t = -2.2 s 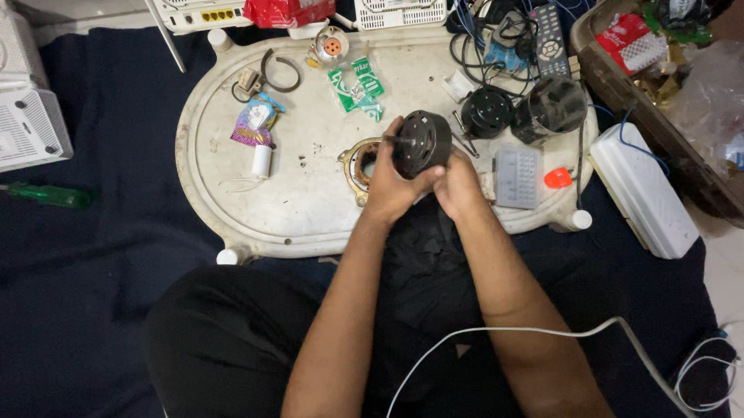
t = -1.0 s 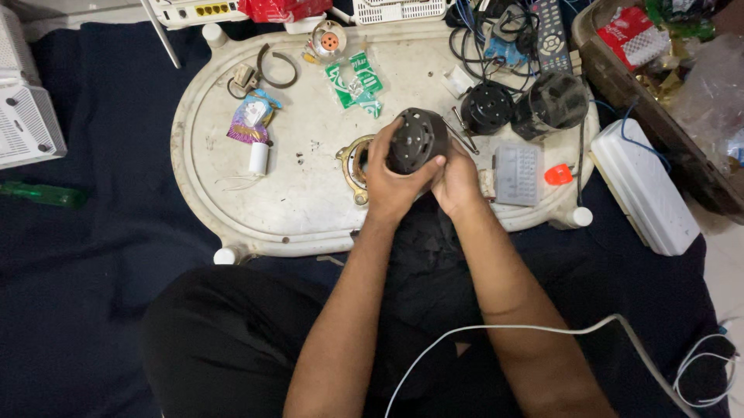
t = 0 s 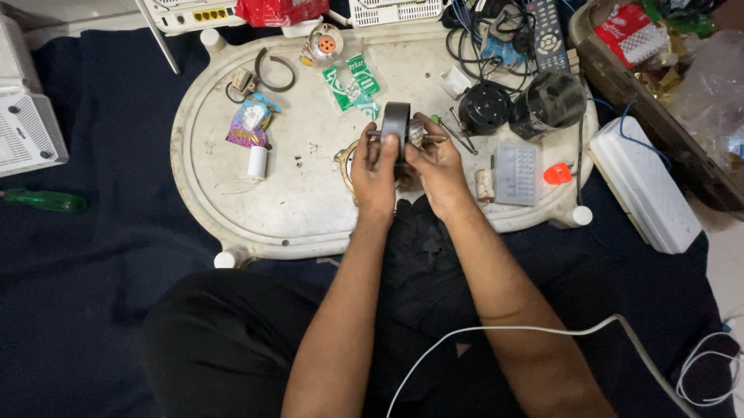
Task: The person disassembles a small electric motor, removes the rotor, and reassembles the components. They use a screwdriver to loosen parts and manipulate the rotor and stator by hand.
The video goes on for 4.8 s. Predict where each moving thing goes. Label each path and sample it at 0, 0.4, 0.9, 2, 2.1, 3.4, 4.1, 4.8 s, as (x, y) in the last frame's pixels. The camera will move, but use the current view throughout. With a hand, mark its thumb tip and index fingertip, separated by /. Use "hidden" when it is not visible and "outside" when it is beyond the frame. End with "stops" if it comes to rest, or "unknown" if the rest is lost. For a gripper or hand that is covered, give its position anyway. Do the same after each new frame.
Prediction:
black round motor end cover: (395, 130) (389, 130) (390, 130) (395, 125) (397, 125) hidden (432, 181) (432, 181)
metal rotor with shaft: (416, 134) (410, 131) (411, 132) (422, 146) (429, 140) (446, 150) (407, 151) (402, 160)
left hand: (390, 138)/(375, 122) (382, 138)/(373, 126) (377, 138)/(369, 127) (362, 133)/(372, 138) (365, 133)/(378, 136) (433, 165)/(425, 142) (398, 151)/(375, 134) (419, 164)/(417, 140)
right hand: (406, 149)/(416, 116) (407, 146)/(415, 118) (406, 145)/(417, 117) (414, 156)/(436, 130) (417, 151)/(437, 125) (472, 127)/(439, 131) (448, 125)/(430, 137) (454, 123)/(432, 124)

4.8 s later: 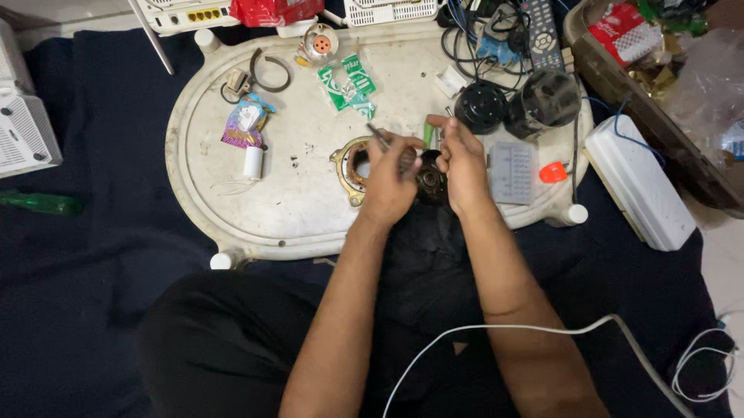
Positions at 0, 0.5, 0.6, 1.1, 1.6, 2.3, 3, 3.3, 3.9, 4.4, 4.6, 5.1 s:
metal rotor with shaft: (401, 160) (420, 169) (414, 166) (413, 168) (410, 165) (414, 167) (408, 158) (409, 159) (412, 160) (420, 174) stops
left hand: (418, 164)/(416, 141) (424, 182)/(422, 141) (414, 179)/(421, 141) (397, 184)/(421, 148) (397, 182)/(414, 140) (399, 184)/(415, 137) (399, 174)/(395, 128) (401, 173)/(400, 130) (411, 177)/(413, 142) (414, 185)/(425, 153) (414, 187)/(425, 153) (418, 183)/(425, 152)
right hand: (452, 123)/(431, 125) (453, 130)/(436, 120) (450, 129)/(441, 119) (453, 119)/(446, 119) (450, 123)/(445, 121) (456, 123)/(454, 116) (415, 145)/(429, 123) (419, 147)/(417, 143) (439, 132)/(432, 131) (466, 133)/(463, 95) (459, 133)/(455, 96) (453, 128)/(459, 92)

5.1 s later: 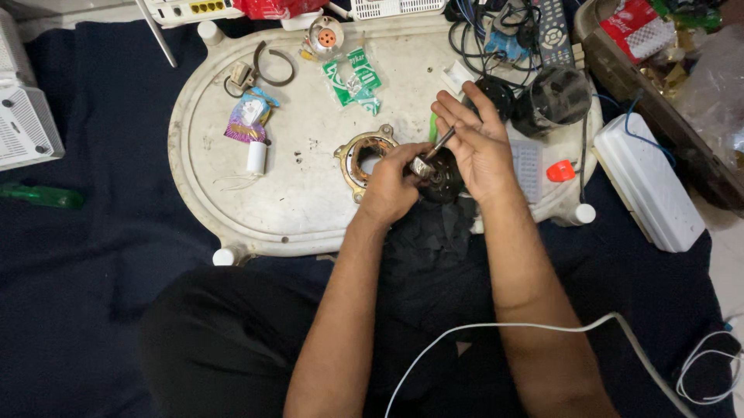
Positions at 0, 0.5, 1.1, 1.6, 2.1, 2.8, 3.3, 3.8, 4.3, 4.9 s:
metal rotor with shaft: (422, 167) (421, 163) (420, 162) (413, 160) (410, 159) (407, 133) (411, 139) (419, 139) (411, 152) (440, 140)
left hand: (422, 178)/(429, 147) (426, 173)/(427, 140) (422, 175)/(427, 138) (414, 174)/(417, 141) (406, 174)/(402, 136) (404, 157)/(394, 109) (401, 135)/(397, 120) (364, 158)/(323, 155) (366, 157)/(351, 157) (425, 177)/(397, 170)
right hand: (458, 122)/(465, 85) (439, 129)/(438, 109) (447, 118)/(445, 109) (426, 132)/(425, 124) (424, 146)/(420, 136) (412, 153)/(408, 124) (409, 166)/(412, 123) (418, 159)/(421, 125) (412, 174)/(411, 139) (435, 152)/(440, 125)

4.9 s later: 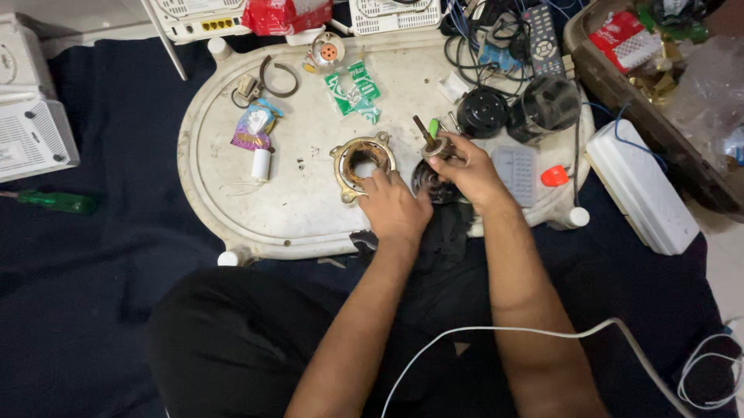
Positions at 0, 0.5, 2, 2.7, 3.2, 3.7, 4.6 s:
black round motor end cover: (435, 181) (435, 181) (395, 135) (407, 144) (410, 137) (411, 143) (423, 162)
metal rotor with shaft: (437, 149) (438, 150) (431, 147) (423, 144) (419, 133) (409, 130) (420, 154)
left hand: (423, 185)/(396, 177) (425, 195)/(404, 195) (395, 154)/(373, 127) (406, 164)/(389, 134) (397, 150)/(385, 135) (387, 144)/(394, 140) (366, 167)/(327, 166)
right hand: (432, 160)/(437, 135) (433, 164)/(438, 136) (424, 167)/(432, 125) (411, 155)/(430, 133) (414, 147)/(429, 129) (446, 133)/(434, 127) (441, 144)/(430, 142)

